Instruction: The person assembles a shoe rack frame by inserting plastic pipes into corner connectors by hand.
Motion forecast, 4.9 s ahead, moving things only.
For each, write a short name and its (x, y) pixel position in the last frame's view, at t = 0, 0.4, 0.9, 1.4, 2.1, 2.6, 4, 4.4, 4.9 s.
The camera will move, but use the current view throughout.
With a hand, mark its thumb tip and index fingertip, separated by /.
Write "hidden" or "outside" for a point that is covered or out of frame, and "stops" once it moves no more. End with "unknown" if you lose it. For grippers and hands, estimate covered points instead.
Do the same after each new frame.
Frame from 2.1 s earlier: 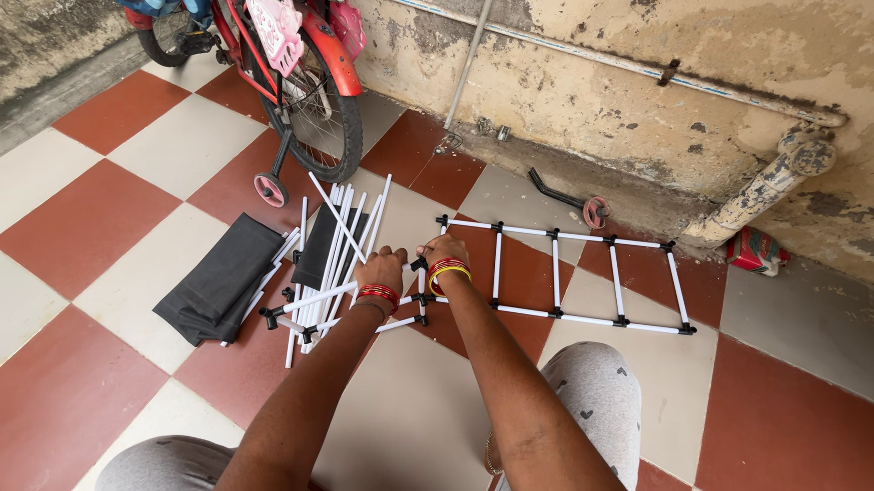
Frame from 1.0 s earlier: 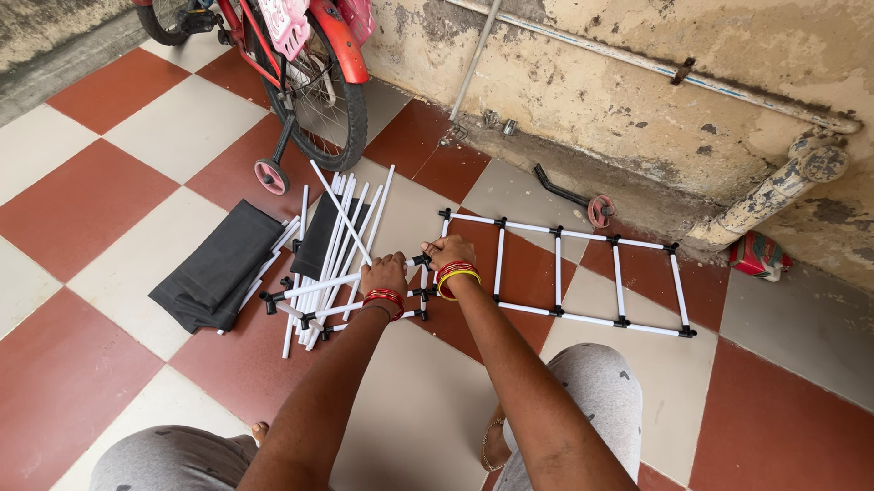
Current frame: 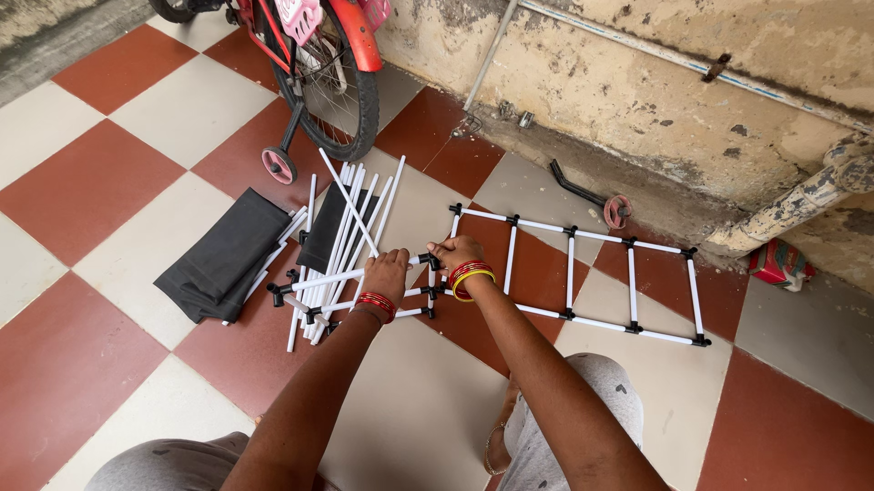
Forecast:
small white pipe frame with three rungs and black connectors: (363, 300) (364, 301) (373, 303) (370, 302) (374, 305) (373, 308) (381, 295) (397, 288) (395, 283)
left hand: (404, 267)/(405, 264) (403, 263)/(399, 265) (405, 257)/(404, 268) (405, 270)/(411, 272) (411, 261)/(411, 265) (417, 259)/(409, 255) (323, 279)/(315, 268) (327, 273)/(320, 267) (318, 270)/(315, 261)
right hand: (428, 246)/(433, 256) (424, 244)/(430, 254) (423, 248)/(429, 259) (423, 245)/(432, 261) (424, 244)/(434, 261) (427, 244)/(436, 258) (446, 230)/(473, 208) (358, 304)/(352, 259) (353, 316)/(346, 285)

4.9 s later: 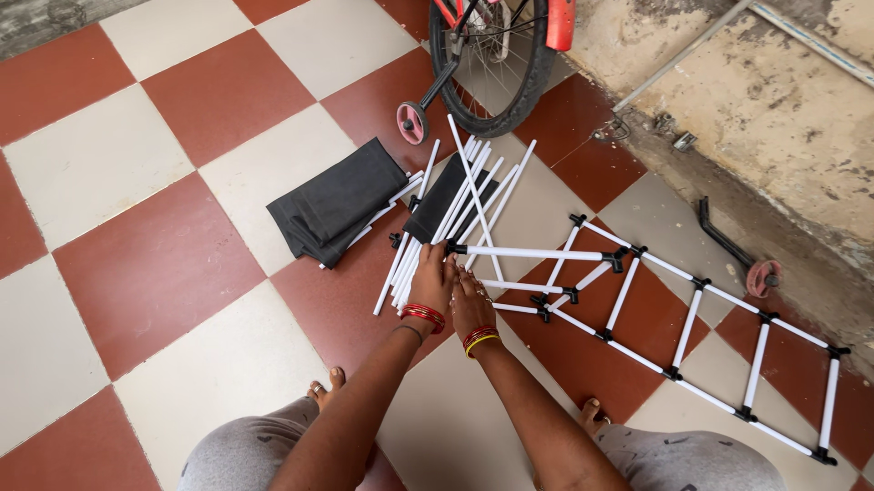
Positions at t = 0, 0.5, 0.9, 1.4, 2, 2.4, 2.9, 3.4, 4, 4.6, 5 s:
small white pipe frame with three rungs and black connectors: (516, 286) (516, 285) (518, 272) (521, 266) (521, 260) (516, 256) (501, 260) (497, 262) (496, 266) (509, 270) (529, 271)
bunch of short white plastic pipes: (395, 198) (395, 198) (395, 198) (395, 198) (375, 202) (378, 197) (376, 200) (379, 196) (386, 224) (381, 237) (381, 237)
left hand: (452, 253)/(447, 242) (426, 258)/(428, 263) (396, 258)/(393, 245) (367, 247)/(365, 229) (359, 218)/(352, 196) (364, 203)/(354, 173) (382, 221)/(351, 169) (385, 215)/(355, 173) (381, 245)/(372, 216) (464, 239)/(461, 222) (474, 251)/(479, 236)
right hand: (453, 302)/(456, 269) (458, 286)/(451, 280) (463, 274)/(458, 265) (466, 272)/(463, 264) (471, 267)/(468, 261) (464, 265)/(463, 256) (466, 272)/(458, 268) (462, 278)/(453, 274) (465, 277)/(456, 273) (473, 279)/(463, 277) (479, 277)/(474, 274)

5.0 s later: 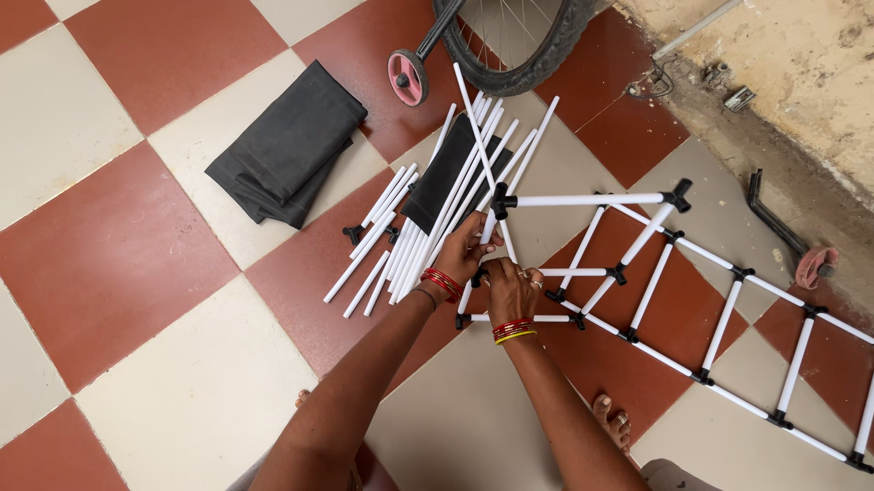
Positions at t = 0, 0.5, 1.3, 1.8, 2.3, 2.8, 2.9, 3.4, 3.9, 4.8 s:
small white pipe frame with three rungs and black connectors: (553, 271) (559, 289) (562, 289) (557, 293) (550, 298) (553, 301) (556, 305) (578, 330) (569, 329) (567, 324)
short white plastic pipe: (366, 284) (366, 284) (366, 284) (365, 267) (435, 224) (501, 237) (497, 236) (480, 262) (479, 244) (500, 271)
left hand: (489, 247)/(496, 231) (451, 258)/(468, 236) (355, 312)/(350, 297) (359, 301)/(355, 291) (464, 234)/(457, 219) (497, 248)/(499, 233) (496, 246)/(496, 232) (484, 245)/(482, 236) (469, 247)/(472, 225) (469, 255)/(475, 237)
right hand: (493, 275)/(487, 272) (493, 279)/(488, 274) (490, 278)/(492, 276) (488, 285)/(487, 278) (483, 287)/(482, 284) (488, 294)/(487, 282) (492, 297)/(494, 291) (522, 289)/(509, 274) (531, 298)/(510, 265) (520, 287)/(503, 264)

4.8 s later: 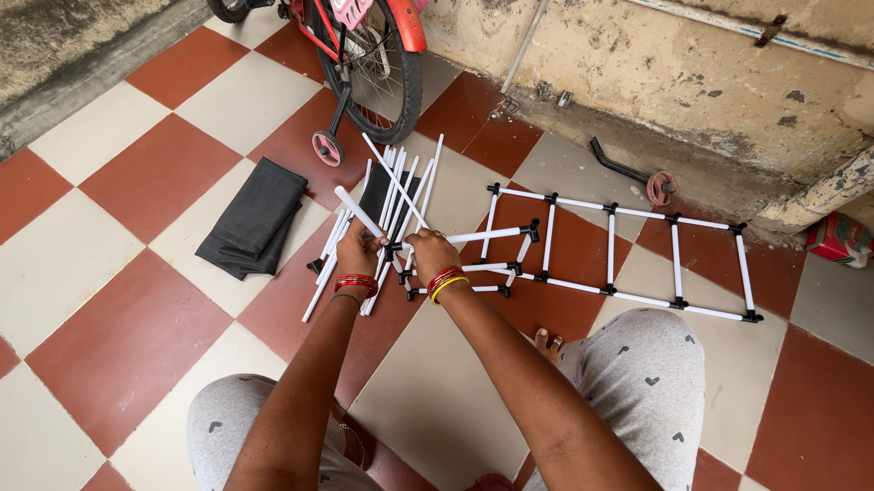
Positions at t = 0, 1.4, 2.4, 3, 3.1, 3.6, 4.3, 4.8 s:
short white plastic pipe: (361, 214) (375, 218) (372, 215) (374, 213) stops
left hand: (379, 239)/(377, 224) (392, 239)/(382, 224) (386, 219)/(389, 211) (396, 211)/(378, 221) (391, 220)/(371, 220) (402, 210)/(386, 215) (398, 222)/(376, 220) (398, 206)/(387, 218)
right hand: (423, 251)/(406, 239) (421, 245)/(420, 244) (422, 250)/(421, 243) (412, 258)/(418, 247) (418, 254)/(416, 248) (420, 247)/(416, 246) (423, 249)/(418, 243) (414, 273)/(417, 253)

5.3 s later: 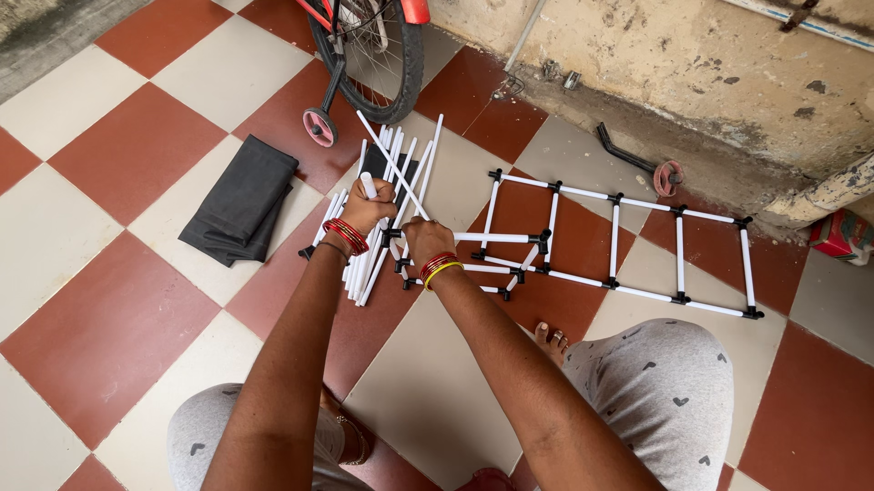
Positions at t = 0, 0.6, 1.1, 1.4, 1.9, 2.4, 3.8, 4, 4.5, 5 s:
small white pipe frame with three rungs and black connectors: (470, 267) (470, 259) (470, 259) (468, 259) (467, 262) (461, 259) (462, 248) (467, 247) (465, 235) (465, 234)
short white plastic pipe: (373, 194) (375, 201) (378, 198) (380, 205) (381, 204) (390, 204) (432, 197) (440, 198) (446, 173) (464, 185)
left hand: (394, 213)/(370, 205) (397, 208)/(377, 215) (403, 217)/(378, 212) (401, 232)/(397, 212) (394, 239)/(397, 228) (400, 235)/(403, 226) (359, 280)/(364, 269) (349, 278)/(353, 270) (341, 250)/(344, 242) (333, 237)/(330, 225)
right hand: (419, 242)/(414, 236) (422, 240)/(409, 235) (423, 236)/(410, 233) (419, 235)/(409, 230) (428, 251)/(405, 231) (431, 274)/(421, 260) (424, 302)/(411, 248) (422, 297)/(413, 246) (417, 271)/(410, 238) (417, 269)/(413, 240)

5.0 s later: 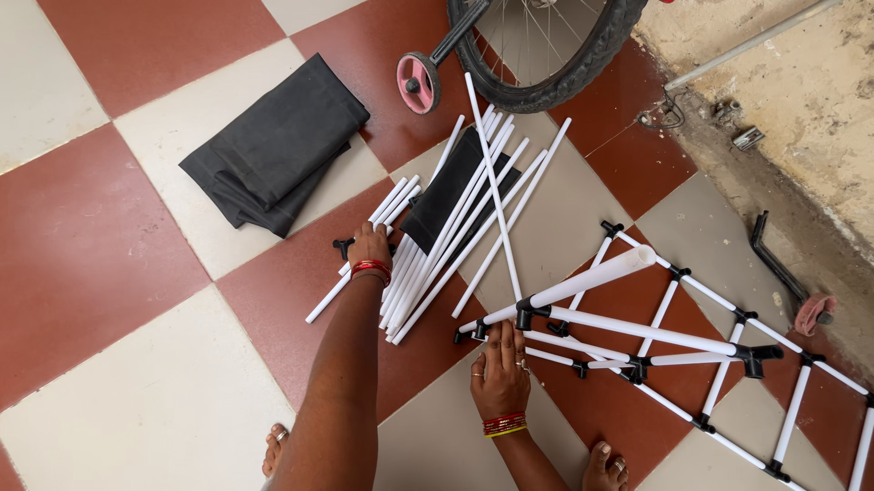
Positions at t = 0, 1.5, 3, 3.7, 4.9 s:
small white pipe frame with three rungs and black connectors: (568, 342) (567, 344) (572, 388) (506, 355) (513, 350)
short white plastic pipe: (590, 278) (589, 279) (508, 293) (417, 250) (409, 250)
short white plastic pipe: (395, 205) (374, 246) (475, 349) (548, 354) (683, 278)
left hand: (380, 249)/(381, 232) (353, 276)/(350, 268) (516, 335)/(510, 317) (443, 298)/(433, 291) (441, 297)/(432, 296)
right hand: (486, 354)/(497, 319) (491, 365)/(499, 318) (469, 359)/(489, 323) (566, 383)/(550, 378) (688, 342)/(690, 328)

